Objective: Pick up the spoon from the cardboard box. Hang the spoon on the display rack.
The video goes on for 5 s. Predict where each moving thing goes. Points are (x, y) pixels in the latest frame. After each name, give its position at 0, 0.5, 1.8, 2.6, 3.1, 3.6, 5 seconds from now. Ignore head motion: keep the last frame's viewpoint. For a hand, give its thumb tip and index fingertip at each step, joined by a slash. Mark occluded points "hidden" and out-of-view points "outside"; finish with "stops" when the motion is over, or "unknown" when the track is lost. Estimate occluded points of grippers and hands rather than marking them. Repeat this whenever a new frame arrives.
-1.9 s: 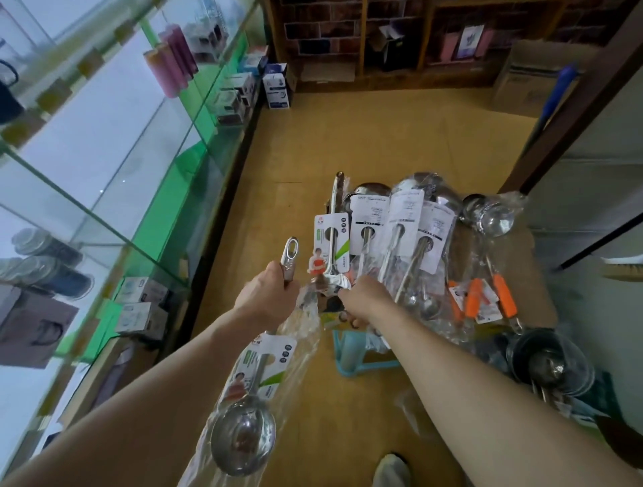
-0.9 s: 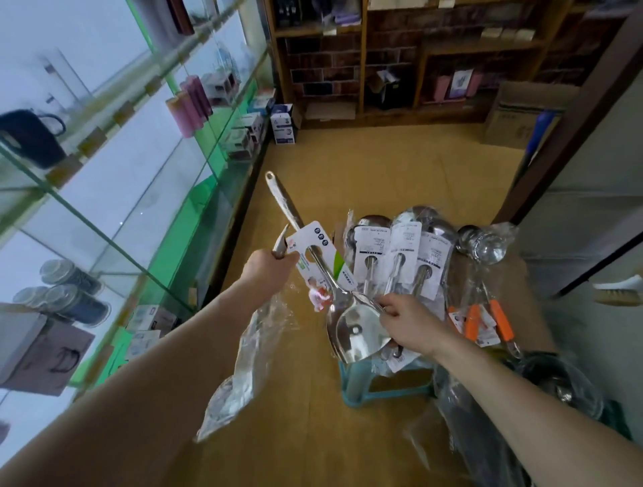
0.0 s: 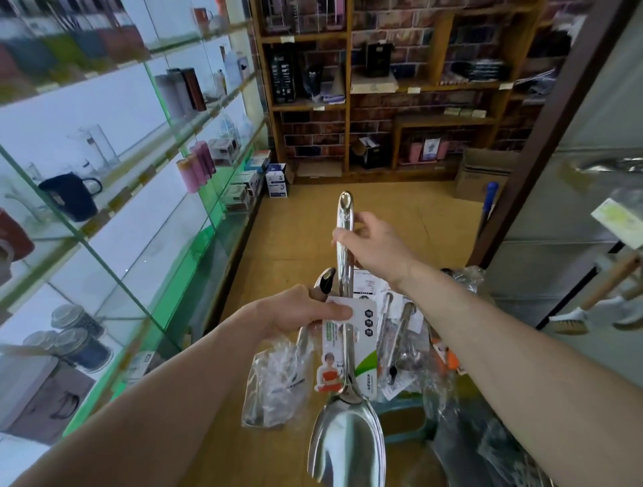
steel spatula with card label: (347, 346) (388, 371) hidden hidden hidden hidden hidden
steel ladle in plastic sleeve: (291, 356) (328, 357) hidden hidden hidden hidden hidden
left hand: (349, 318)/(342, 324) (397, 312)/(391, 309) unknown
right hand: (334, 228)/(337, 222) (385, 254)/(389, 257) unknown

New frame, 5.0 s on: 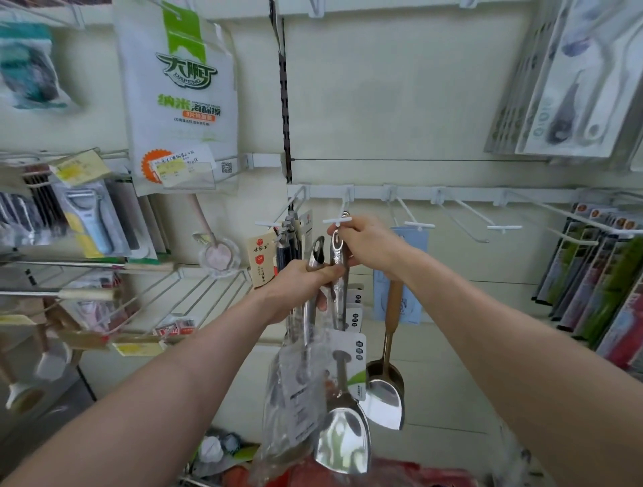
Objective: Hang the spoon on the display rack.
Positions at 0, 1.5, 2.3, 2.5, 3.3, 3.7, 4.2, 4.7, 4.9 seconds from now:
steel spatula with card label: (343, 356) (341, 312) (360, 327) (361, 320) (347, 320) (328, 319) (335, 338) stops
steel ladle in plastic sleeve: (303, 356) (318, 330) (330, 346) (333, 342) (308, 340) (297, 338) (320, 339) (317, 344) (313, 354)
left hand: (345, 267)/(344, 284) (348, 262)/(343, 279) (354, 268)/(352, 284) (353, 268)/(353, 285) (338, 270)/(336, 282) (328, 258)/(326, 273) (348, 261)/(344, 271) (327, 247)/(321, 265) (346, 261)/(328, 281)
right hand: (341, 227)/(324, 236) (340, 232)/(338, 233) (340, 234)/(335, 224) (341, 234)/(336, 227) (341, 235)/(339, 234) (322, 257)/(336, 273) (334, 288)/(329, 292) (295, 296)/(307, 295) (312, 312)/(313, 305)

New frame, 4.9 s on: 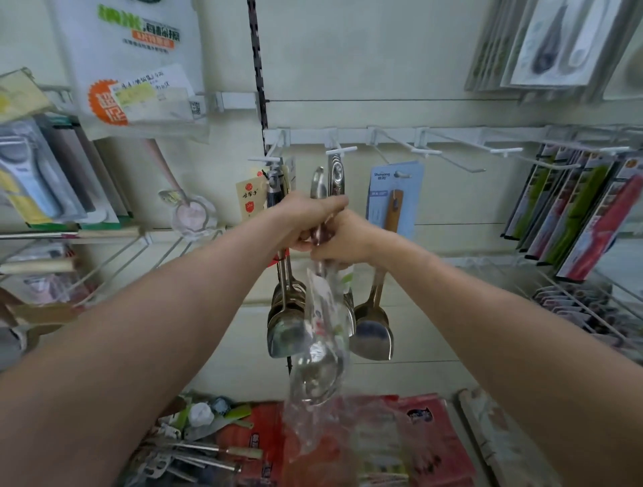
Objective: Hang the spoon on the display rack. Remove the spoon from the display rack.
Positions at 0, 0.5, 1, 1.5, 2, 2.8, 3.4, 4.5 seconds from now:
steel ladle in plastic sleeve: (320, 296) (338, 296) (337, 297) (337, 288) (334, 288) (339, 254) (344, 267) hidden
left hand: (346, 200)/(329, 222) (353, 216)/(349, 218) (359, 219)/(358, 218) (354, 192)/(351, 202) (354, 186)/(345, 205) (337, 199)/(332, 212) (328, 204)/(324, 201) outside
right hand: (315, 255)/(315, 249) (339, 261)/(336, 254) (341, 188)/(336, 194) (337, 170)/(334, 165) (344, 164)/(330, 168) (340, 170)/(334, 184) (355, 183)/(348, 182) (43, 320)/(43, 308)

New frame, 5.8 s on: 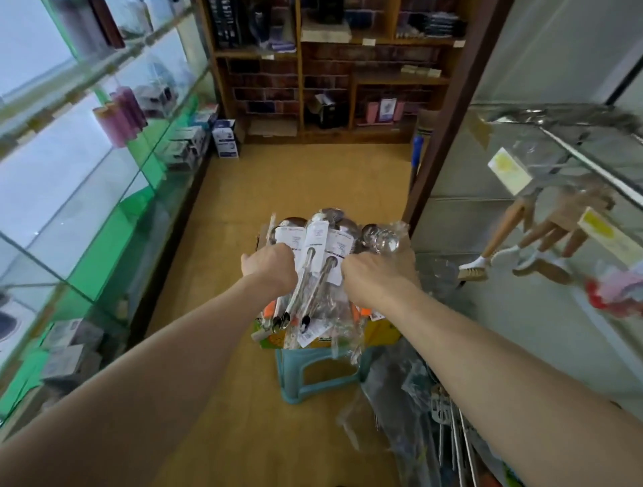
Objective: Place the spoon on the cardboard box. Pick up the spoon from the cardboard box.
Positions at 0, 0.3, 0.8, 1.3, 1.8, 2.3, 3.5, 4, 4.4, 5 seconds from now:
steel ladle in plastic sleeve: (310, 253) (310, 253) (310, 253) (310, 256) (308, 229) (321, 239) (251, 286) (251, 298) (255, 262) (319, 227)
steel ladle in plastic sleeve: (330, 264) (330, 264) (330, 264) (330, 264) (330, 264) (330, 264) (330, 264) (324, 263) (332, 245) (397, 249)
left hand: (277, 267)/(286, 272) (270, 294)/(282, 291) (297, 290)/(292, 282) (305, 288)/(295, 292) (302, 243)/(300, 253) (308, 243)/(300, 250) (278, 200)/(283, 213) (285, 221)/(292, 230) (289, 168)/(287, 188) (395, 104)/(389, 120)
right hand: (363, 276)/(357, 284) (345, 302)/(332, 299) (320, 300)/(316, 278) (319, 301)/(314, 285) (327, 276)/(322, 258) (331, 247)/(321, 220) (314, 314)/(300, 307) (308, 315)/(297, 305) (335, 206)/(324, 197) (435, 135)/(446, 156)

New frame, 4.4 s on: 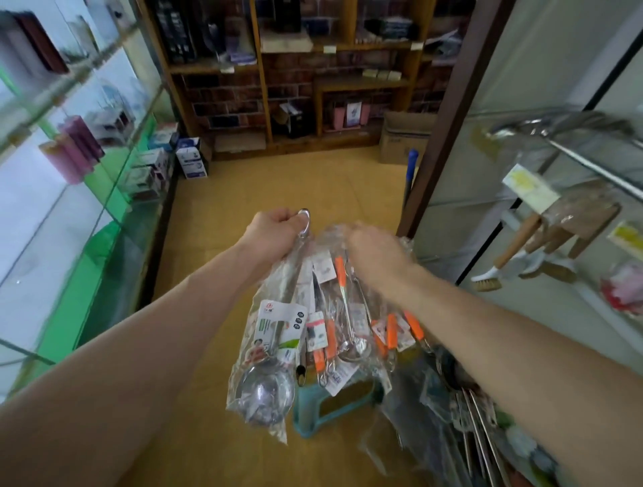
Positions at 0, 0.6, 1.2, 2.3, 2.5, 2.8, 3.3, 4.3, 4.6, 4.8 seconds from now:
steel ladle in plastic sleeve: (280, 319) (363, 281) outside hidden hidden hidden hidden hidden hidden hidden
steel ladle in plastic sleeve: (354, 281) (444, 290) outside hidden hidden hidden hidden hidden hidden hidden
left hand: (309, 212)/(308, 232) (456, 149)/(452, 168) unknown
right hand: (362, 245)/(345, 235) (499, 177)/(511, 198) unknown

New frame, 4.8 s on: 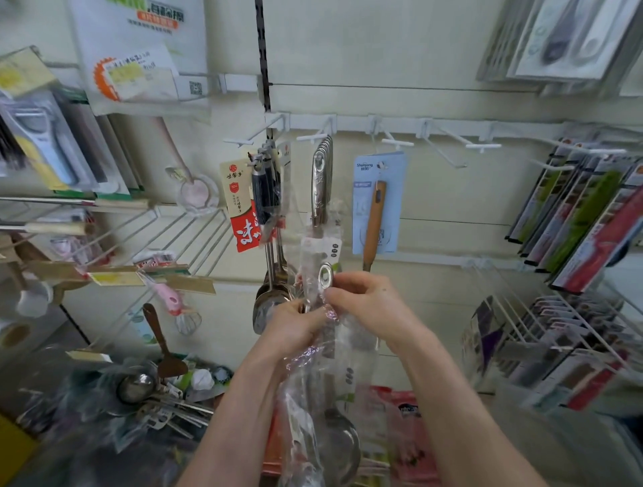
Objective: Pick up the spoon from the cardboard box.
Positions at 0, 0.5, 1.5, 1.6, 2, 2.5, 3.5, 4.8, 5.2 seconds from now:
steel ladle in plastic sleeve: (299, 414) (301, 404) (301, 387) (298, 372) (275, 303) (264, 264) (272, 278) (323, 294) (318, 296)
steel ladle in plastic sleeve: (337, 370) (340, 356) (343, 358) (343, 347) (333, 293) (325, 269) (325, 255) hidden hidden
left hand: (342, 306)/(336, 310) (329, 289)/(314, 281) (325, 274)/(323, 277) (327, 264)/(324, 266) (323, 199)/(327, 197) (316, 162)/(320, 168) (302, 171)/(303, 180) (324, 196)/(323, 190) (325, 196)/(323, 189)
right hand: (322, 290)/(322, 283) (344, 281)/(335, 279) (316, 306)/(315, 281) (316, 290)/(313, 274) (310, 210)/(310, 224) (305, 181)/(311, 199) (313, 181)/(314, 190) (304, 271)/(307, 277) (301, 263)/(302, 262)

